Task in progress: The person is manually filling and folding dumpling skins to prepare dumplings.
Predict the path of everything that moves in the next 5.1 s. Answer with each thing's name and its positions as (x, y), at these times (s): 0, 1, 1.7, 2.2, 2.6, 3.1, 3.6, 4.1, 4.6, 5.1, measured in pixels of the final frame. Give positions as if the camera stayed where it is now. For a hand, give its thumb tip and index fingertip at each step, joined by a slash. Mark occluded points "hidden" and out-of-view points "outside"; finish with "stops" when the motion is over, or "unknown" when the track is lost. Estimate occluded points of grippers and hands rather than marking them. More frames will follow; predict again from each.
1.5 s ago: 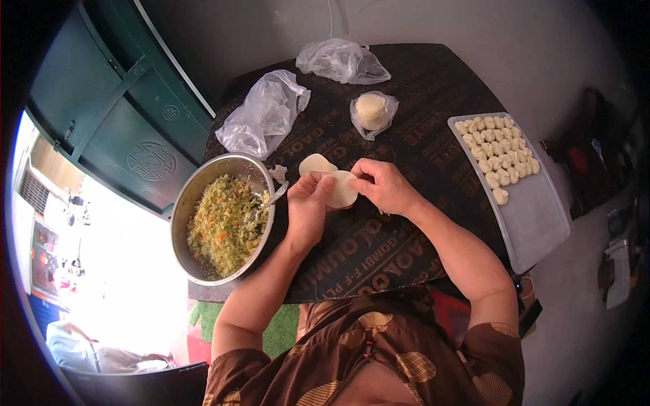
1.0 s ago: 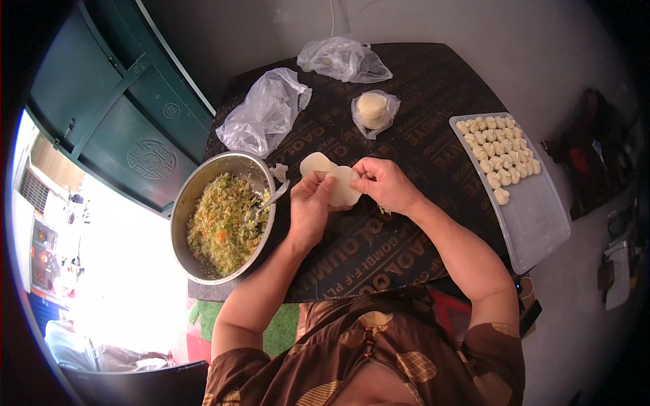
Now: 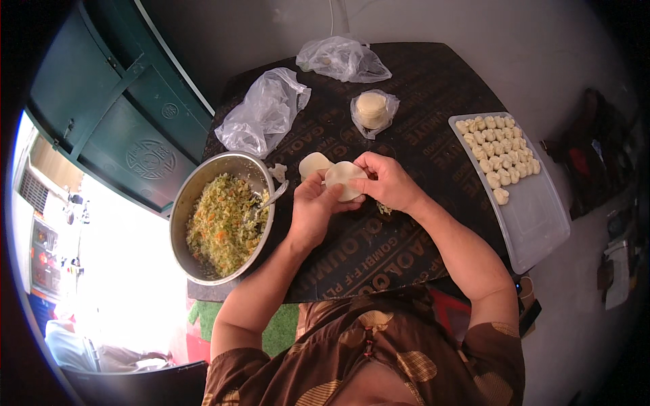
round dumpling wrapper: (345, 181) (353, 191) (345, 188) (351, 193) (351, 191) (350, 186) (349, 195) (346, 183) (345, 191) (348, 185)

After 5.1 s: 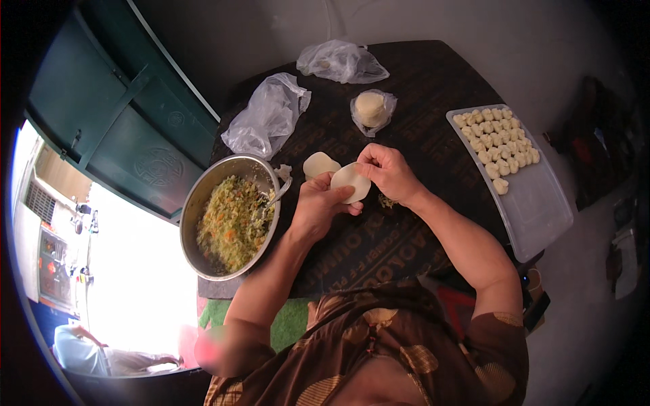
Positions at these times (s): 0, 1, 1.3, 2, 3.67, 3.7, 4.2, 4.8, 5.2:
round dumpling wrapper: (350, 183) (354, 188) (353, 189) (351, 186) hidden hidden (337, 189) (330, 182) (331, 185)
left hand: (348, 188)/(351, 179) (352, 186)/(357, 182) (353, 189)/(357, 186) (353, 186)/(359, 186) (339, 193)/(346, 187) (337, 194)/(345, 188) (337, 182)/(342, 177) (320, 170)/(332, 169) (320, 172)/(336, 172)
right hand: (355, 166)/(361, 168) (353, 171)/(356, 176) (353, 168)/(355, 172) (353, 172)/(354, 175) (343, 206)/(339, 193) (336, 218)/(331, 202) (288, 338)/(295, 292) (402, 166)/(404, 155) (393, 215)/(396, 175)

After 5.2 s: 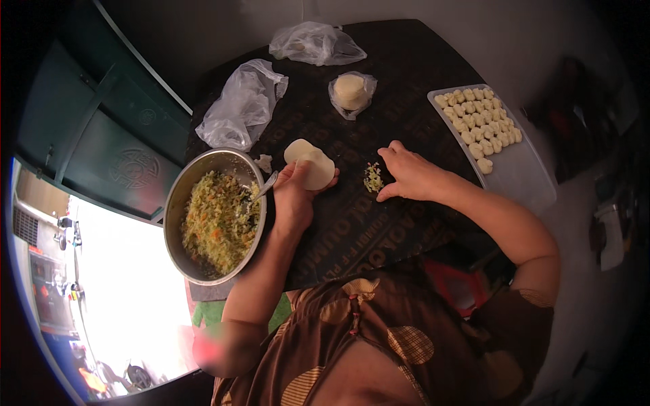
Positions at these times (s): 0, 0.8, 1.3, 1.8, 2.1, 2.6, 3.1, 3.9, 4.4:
round dumpling wrapper: (316, 171) (332, 178) (344, 200) (318, 237) (281, 260) (202, 217) (202, 219) (217, 220) (217, 216)
metal spoon: (259, 193) (259, 193) (259, 193) (258, 193) (252, 191) (234, 173) (254, 187) (215, 212) (225, 227)
small clump of vegetable filling: (373, 178) (369, 178) (353, 199) (325, 239) (290, 264) (209, 217) (208, 218) hidden hidden
left hand: (303, 158)/(319, 157) (314, 169)/(330, 164) (331, 187)/(350, 179) (296, 228)/(321, 219) (253, 256)/(283, 241) (181, 219)/(191, 200) (185, 222)/(188, 205) (198, 217)/(203, 203) (198, 217)/(203, 202)
right hand: (380, 196)/(381, 156) (373, 177)/(372, 175) (345, 191)/(348, 189) (288, 197)/(282, 166) (257, 178)/(255, 174) (231, 166)/(227, 165) (255, 171)/(254, 180) (247, 202)/(234, 201) (265, 240)/(247, 238)

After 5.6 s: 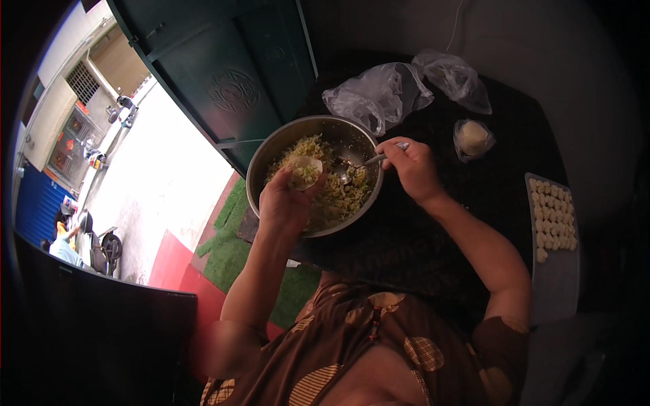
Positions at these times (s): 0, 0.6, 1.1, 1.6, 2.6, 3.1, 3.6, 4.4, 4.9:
round dumpling wrapper: (304, 173) (314, 175) (314, 175) (316, 174) (441, 198) (436, 199) (433, 203) stops
metal spoon: (368, 162) (343, 168) (338, 180) (368, 167) stops
left hand: (289, 168)/(295, 157) (297, 170)/(305, 158) (298, 170)/(305, 156) (298, 168)/(307, 153) (432, 203)/(446, 189) (427, 202)/(443, 191) (425, 205)/(441, 193) (430, 207)/(441, 197) (422, 200)/(439, 193)
right hand: (384, 145)/(376, 151) (372, 182)/(365, 176) (362, 196)/(350, 190) (376, 147)/(372, 150) (464, 180)/(461, 177) (448, 190)/(445, 184) (444, 197)/(441, 191) (440, 201)/(441, 197) (438, 202)/(444, 199)

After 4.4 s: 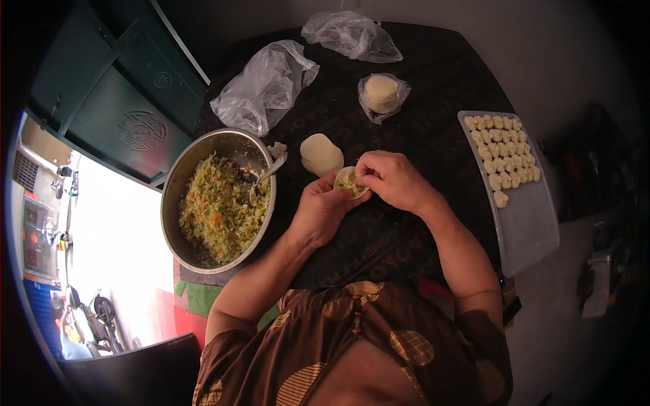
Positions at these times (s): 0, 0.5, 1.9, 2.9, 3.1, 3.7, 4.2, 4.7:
left hand: (349, 189)/(360, 172) (338, 184)/(355, 170) (336, 185)/(357, 172) (341, 188)/(360, 177) (338, 188)/(357, 174) (342, 190)/(359, 178) (341, 192)/(362, 180) (341, 196)/(362, 180)
right hand: (360, 178)/(360, 172) (358, 180)/(364, 174) (362, 172)/(360, 167) (363, 171)/(359, 169) (371, 175)/(373, 172) (369, 186)/(371, 184) (365, 187)/(369, 184) (361, 193)/(370, 186)

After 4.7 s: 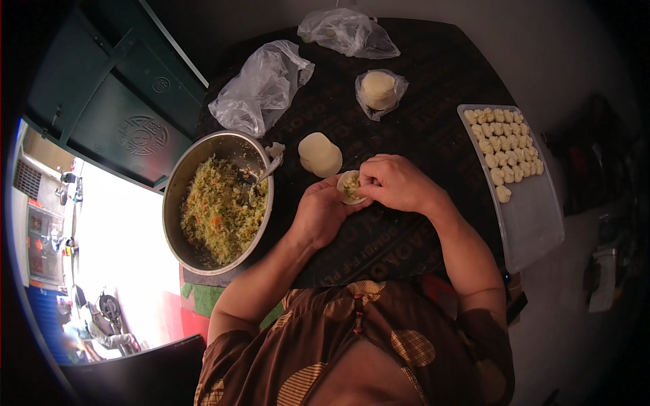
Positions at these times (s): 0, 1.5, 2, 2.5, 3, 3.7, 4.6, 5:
left hand: (341, 194)/(361, 178) (339, 179)/(357, 176) (341, 178)/(357, 177) (330, 176)/(356, 174) (305, 163)/(355, 166) (307, 164)/(355, 167) (321, 167)/(355, 164) (350, 190)/(359, 171)
right hand: (361, 190)/(370, 183) (360, 174)/(362, 173) (360, 173)/(360, 169) (358, 176)/(357, 173) (348, 190)/(345, 185) (343, 192)/(351, 195) (370, 162)/(372, 159) (363, 175)/(367, 175)

